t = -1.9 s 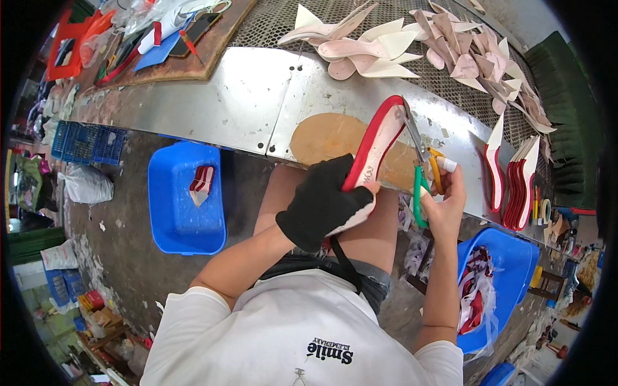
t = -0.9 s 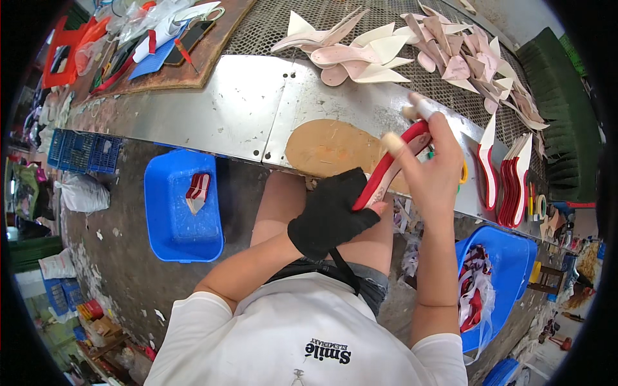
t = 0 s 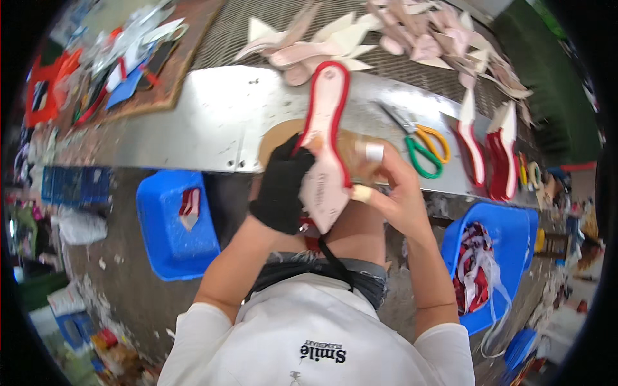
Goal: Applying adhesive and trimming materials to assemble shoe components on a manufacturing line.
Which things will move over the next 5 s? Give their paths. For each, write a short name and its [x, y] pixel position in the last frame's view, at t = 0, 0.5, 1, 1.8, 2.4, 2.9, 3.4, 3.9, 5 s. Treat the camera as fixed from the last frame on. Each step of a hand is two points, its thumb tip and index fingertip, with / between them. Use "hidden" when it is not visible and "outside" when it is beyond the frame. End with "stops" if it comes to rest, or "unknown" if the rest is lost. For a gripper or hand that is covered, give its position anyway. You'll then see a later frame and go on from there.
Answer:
pointed pink insole with red edging: [324, 145] [475, 134] [465, 131] stops
pink insole with cream pointed toe: hidden hidden hidden [297, 35] [296, 86] [313, 79] [350, 116] [290, 122] [317, 140]
pink insole with cream pointed toe: hidden hidden hidden [297, 41] [294, 94] [272, 90] [214, 80] [225, 92] [225, 92]
red binding strip with pale backing: hidden [320, 156] [300, 139] [330, 183] [372, 126] [365, 150] [409, 166] [393, 187] [351, 166]
left hand: [313, 140]/[324, 141] [296, 124]/[312, 111] [296, 110]/[305, 117] [264, 41]/[265, 25] [274, 77]/[266, 61] [305, 112]/[302, 91] [210, 47]/[205, 38] [287, 86]/[285, 74] [295, 129]/[293, 110]
right hand: [350, 187]/[356, 173] [486, 140]/[488, 134] [410, 137]/[408, 122] [379, 147]/[368, 148] [372, 51]/[358, 64] [350, 79]/[356, 86] [422, 92]/[417, 102] [386, 127]/[379, 109] [327, 119]/[324, 112]

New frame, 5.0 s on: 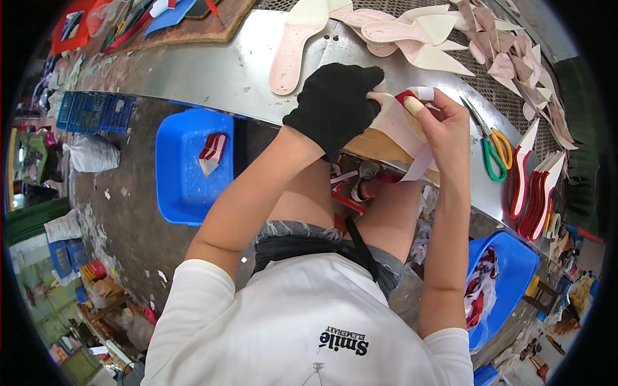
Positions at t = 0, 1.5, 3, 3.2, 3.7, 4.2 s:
pink insole with cream pointed toe: [391, 121] [398, 128] [411, 151] [391, 142] [380, 172] [404, 168]
red binding strip with pale backing: [420, 159] [414, 132] [449, 160] [446, 164] [448, 179] [437, 121]
left hand: [372, 101]/[373, 81] [383, 115]/[397, 108] [399, 140]/[407, 136] [407, 153]/[414, 143] [385, 190]/[383, 175] [427, 132]/[432, 128]
right hand: [410, 102]/[407, 94] [408, 127]/[416, 124] [445, 166]/[448, 156] [442, 167]/[446, 156] [485, 190]/[483, 196] [442, 188]/[444, 182]

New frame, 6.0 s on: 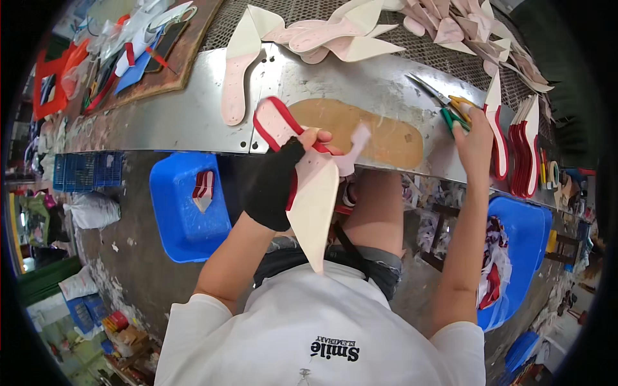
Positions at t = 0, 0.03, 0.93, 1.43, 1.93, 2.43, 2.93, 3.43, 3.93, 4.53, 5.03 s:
scissors with green and yellow handles: [447, 107] [449, 108] [370, 244] [431, 126] stops
pink insole with cream pointed toe: [307, 176] [308, 177] [319, 194] [320, 170] [361, 146] [349, 175] [352, 188] [356, 187] [360, 148] [362, 152] [368, 140]
red binding strip with pale backing: [319, 146] [319, 145] [285, 154] [296, 116] [366, 94] [378, 109] [391, 155] [394, 154] [384, 128] [395, 139] [383, 111]
left hand: [315, 130]/[332, 134] [306, 128]/[327, 134] [297, 155]/[312, 156] [325, 140]/[332, 139] [359, 151]/[355, 135] [360, 162]/[355, 165] [361, 186]/[358, 176] [365, 191]/[362, 180] [349, 148]/[358, 135] [360, 186]/[367, 170] [366, 176]/[359, 157]
right hand: [452, 126]/[454, 109] [464, 123]/[468, 106] [351, 250]/[363, 238] [388, 164]/[381, 167] [368, 156]/[368, 160] [364, 143]/[378, 154] [377, 115]/[387, 124] [372, 108]/[370, 117] [386, 109]/[386, 114] [419, 99]/[412, 98] [359, 130]/[407, 80]

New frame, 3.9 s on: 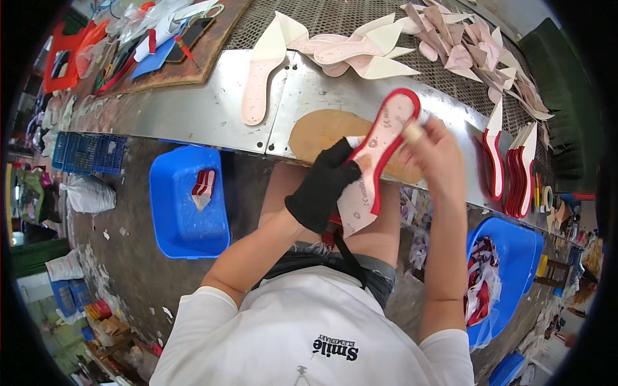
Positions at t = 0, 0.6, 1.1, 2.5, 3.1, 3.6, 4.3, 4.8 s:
pink insole with cream pointed toe: [373, 159] [374, 162] [381, 152] [385, 134] [469, 129] [493, 147] stops
red binding strip with pale backing: [396, 143] [405, 154] [397, 127] [397, 143] [477, 133] [498, 151] stops
bundle of red and white strips: [481, 282] [481, 282] [481, 282] [481, 282] [481, 282] [481, 282] [491, 290] [493, 292]
left hand: [363, 158]/[371, 148] [371, 193]/[376, 180] [376, 185]/[371, 167] [372, 158]/[368, 157] [352, 133]/[349, 104] [326, 144]/[334, 132] [330, 170]/[332, 166] [359, 189]/[359, 185]
right hand: [400, 125]/[398, 130] [429, 119]/[423, 118] [373, 142]/[421, 101] [393, 167]/[391, 164] [466, 162]/[481, 149] [493, 217]/[504, 213] [476, 256]/[482, 258] [539, 305]/[540, 313]

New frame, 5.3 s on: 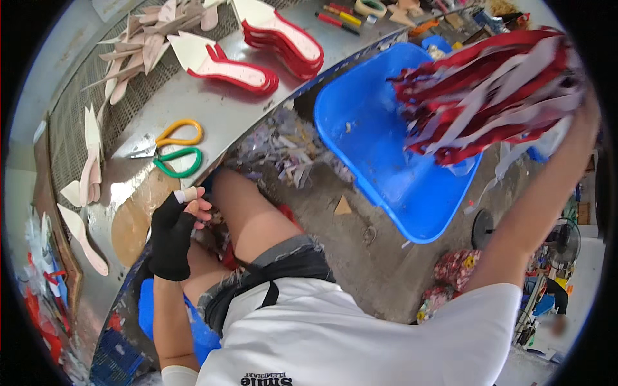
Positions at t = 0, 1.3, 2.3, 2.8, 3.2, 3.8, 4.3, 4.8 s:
bundle of red and white strips: [492, 96] [392, 125] [320, 191] stops
long red binding strip with pale backing: hidden [294, 143] [112, 262] [200, 243] [157, 233] [157, 234] [140, 236] [121, 346]
left hand: [193, 203]/[200, 190] [272, 143]/[272, 136] [86, 283]/[99, 258] [93, 351]/[89, 337] [139, 261]/[143, 223] [144, 276]/[140, 267] [111, 327]/[107, 319] [91, 378]/[101, 378]
right hand: [558, 55]/[552, 50] [416, 76]/[416, 56] [155, 239]/[134, 210] [260, 93]/[249, 93] [142, 221]/[143, 222] [185, 184]/[186, 173] outside [522, 23]/outside

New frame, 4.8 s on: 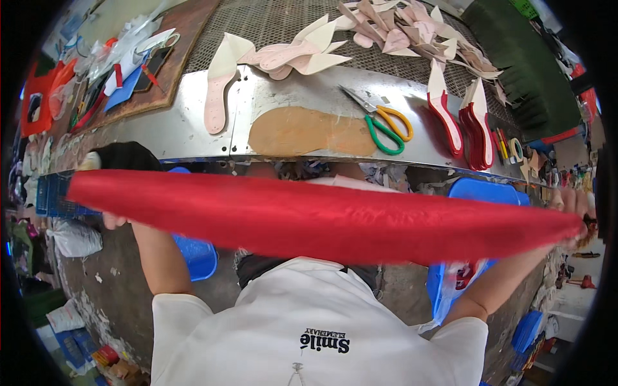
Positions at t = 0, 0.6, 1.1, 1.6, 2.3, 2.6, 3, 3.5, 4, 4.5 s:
scissors with green and yellow handles: [378, 118] [378, 118] [378, 118] [378, 118] [378, 118] [376, 117] [373, 182] [348, 205] [388, 117] [384, 101]
long red binding strip with pale backing: [328, 220] [296, 207] [307, 162] [281, 201] [312, 174] [312, 172] [305, 180] [309, 191] [313, 197] [326, 198]
left hand: [86, 190]/[100, 204] [166, 179]/[173, 152] [231, 183]/[234, 183] [241, 178]/[249, 166] [305, 171]/[304, 156] [310, 172]/[306, 146] [297, 178]/[293, 159] [301, 192]/[299, 178] [308, 185]/[306, 160] [228, 74]/[201, 61]
right hand: [580, 228]/[583, 208] [454, 224]/[453, 198] [402, 144]/[388, 136] [312, 193]/[313, 166] [334, 178]/[332, 170] [388, 133]/[392, 116] [373, 193]/[378, 174] [357, 222]/[368, 200] [398, 132]/[407, 114] [330, 141]/[323, 140]

